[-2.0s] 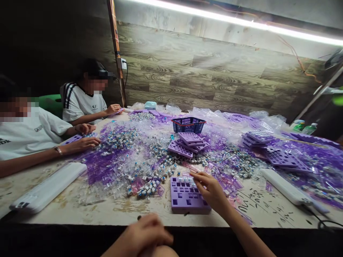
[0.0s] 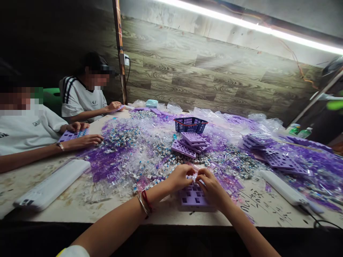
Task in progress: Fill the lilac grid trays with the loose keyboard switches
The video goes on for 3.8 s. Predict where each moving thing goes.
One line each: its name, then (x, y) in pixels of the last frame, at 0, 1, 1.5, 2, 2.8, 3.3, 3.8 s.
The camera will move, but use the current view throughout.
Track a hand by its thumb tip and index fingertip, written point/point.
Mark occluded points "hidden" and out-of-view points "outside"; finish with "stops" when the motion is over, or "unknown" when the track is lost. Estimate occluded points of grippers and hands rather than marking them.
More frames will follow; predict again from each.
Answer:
left hand: (191, 180)/(196, 177) (197, 182)/(199, 179) (197, 183)/(200, 181) (195, 182)/(199, 181) (191, 181)/(196, 178) (195, 181)/(197, 180) (197, 184)/(199, 177)
right hand: (198, 179)/(195, 183) (199, 182)/(197, 181) (200, 183)/(197, 182) (199, 181)/(197, 187) (197, 182)/(195, 188) (202, 185)/(195, 188) (203, 179)/(203, 171)

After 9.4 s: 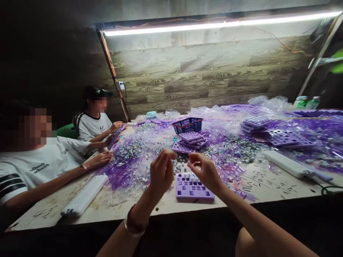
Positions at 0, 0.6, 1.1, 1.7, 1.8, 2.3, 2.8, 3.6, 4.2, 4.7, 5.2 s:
left hand: (169, 154)/(175, 152) (172, 164)/(174, 162) (171, 170)/(177, 170) (170, 172)/(173, 172) (170, 173)/(173, 172) (169, 172)/(174, 172) (170, 172)/(173, 172) (186, 176)/(188, 173) (186, 177)/(187, 175) stops
right hand: (190, 164)/(189, 156) (191, 174)/(189, 174) (191, 177)/(184, 174) (190, 177)/(185, 176) (190, 176)/(185, 175) (191, 176)/(185, 173) (191, 175)/(188, 175) (190, 174)/(187, 170) (192, 179)/(188, 177) stops

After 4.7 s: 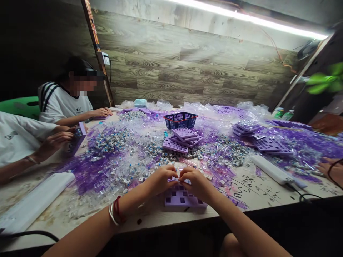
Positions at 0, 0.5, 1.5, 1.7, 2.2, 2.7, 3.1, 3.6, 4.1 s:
right hand: (181, 182)/(178, 184) (181, 182)/(178, 184) (188, 174)/(187, 172) (188, 174)/(188, 173) (187, 178)/(183, 176) (181, 181)/(177, 178) (181, 181)/(178, 178) (181, 181)/(177, 183) (181, 180)/(178, 184)

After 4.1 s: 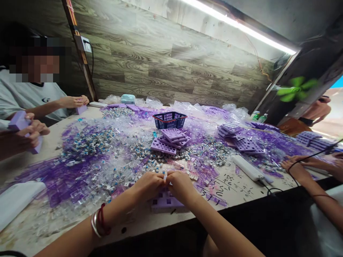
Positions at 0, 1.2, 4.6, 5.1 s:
left hand: (164, 184)/(165, 190) (149, 172)/(153, 170) unknown
right hand: (168, 183)/(165, 187) (166, 172)/(164, 171) (166, 179)/(163, 163) (165, 185)/(163, 175)

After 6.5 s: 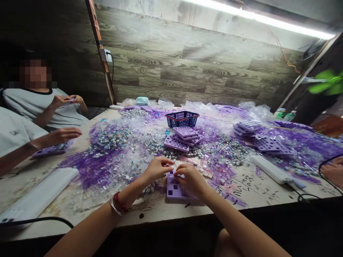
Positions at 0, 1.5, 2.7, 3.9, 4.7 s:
left hand: (174, 168)/(175, 165) (173, 172)/(176, 169) (174, 173)/(175, 174) (174, 170)/(174, 172) unknown
right hand: (177, 177)/(173, 178) (179, 171)/(176, 168) (188, 169)/(184, 167) (184, 166)/(182, 165) (182, 166)/(180, 163)

